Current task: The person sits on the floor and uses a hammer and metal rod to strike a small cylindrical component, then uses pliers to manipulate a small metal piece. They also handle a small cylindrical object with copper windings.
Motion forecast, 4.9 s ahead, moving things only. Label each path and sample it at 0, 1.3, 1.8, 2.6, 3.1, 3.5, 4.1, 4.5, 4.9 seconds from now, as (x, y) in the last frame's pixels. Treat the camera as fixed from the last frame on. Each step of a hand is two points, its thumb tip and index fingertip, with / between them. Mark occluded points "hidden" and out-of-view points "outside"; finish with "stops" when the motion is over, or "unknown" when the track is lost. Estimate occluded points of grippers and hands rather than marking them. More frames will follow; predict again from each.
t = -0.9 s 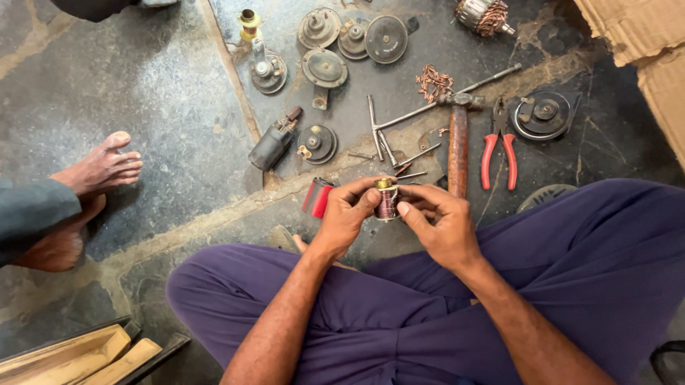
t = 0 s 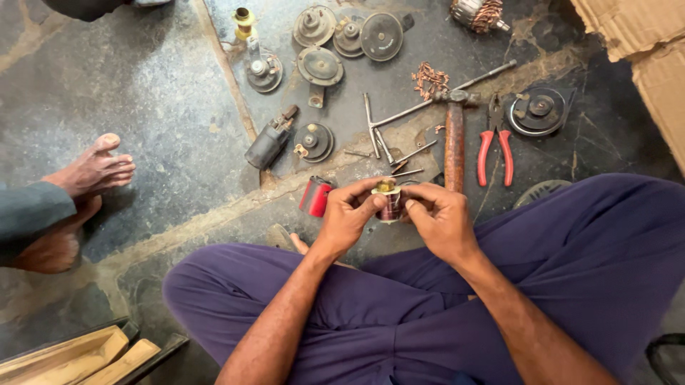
small spool with copper windings: (387, 201) (391, 184) (391, 183) (349, 178) (367, 174) (383, 179) (393, 194) (392, 206) (396, 223)
left hand: (384, 198)/(390, 181) (379, 194)/(390, 160) (386, 204)/(384, 163) (343, 173)/(349, 163) (364, 188)/(369, 154) (361, 179)/(393, 169) (375, 189)/(401, 176) (393, 201)/(401, 196) (398, 220)/(404, 214)
right hand: (407, 200)/(399, 188) (396, 203)/(415, 176) (410, 194)/(414, 175) (415, 200)/(417, 196) (459, 172)/(469, 157) (428, 189)/(432, 176) (412, 201)/(412, 180) (412, 217)/(416, 206) (428, 202)/(437, 194)

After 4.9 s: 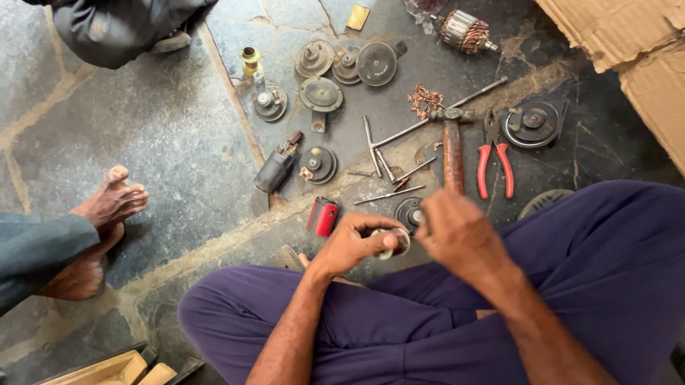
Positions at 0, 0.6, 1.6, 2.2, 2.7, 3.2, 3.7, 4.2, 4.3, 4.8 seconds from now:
small spool with copper windings: (392, 242) (387, 234) (392, 222) (394, 209) (397, 216) (393, 204) (390, 211) stops
left hand: (393, 238)/(400, 232) (390, 224)/(396, 230) (354, 200)/(393, 236) (403, 229)/(389, 185) (407, 238)/(386, 186) (383, 214)/(391, 185) (378, 212)/(393, 196) (378, 211)/(400, 205) stops
right hand: (421, 220)/(429, 212) (407, 242)/(412, 236) (400, 225)/(395, 202) (416, 211)/(407, 201) (414, 218)/(403, 207) (412, 215)/(412, 197) (405, 222)/(403, 198) (413, 215)/(408, 200) (413, 214)/(409, 199) (406, 225)/(405, 204)

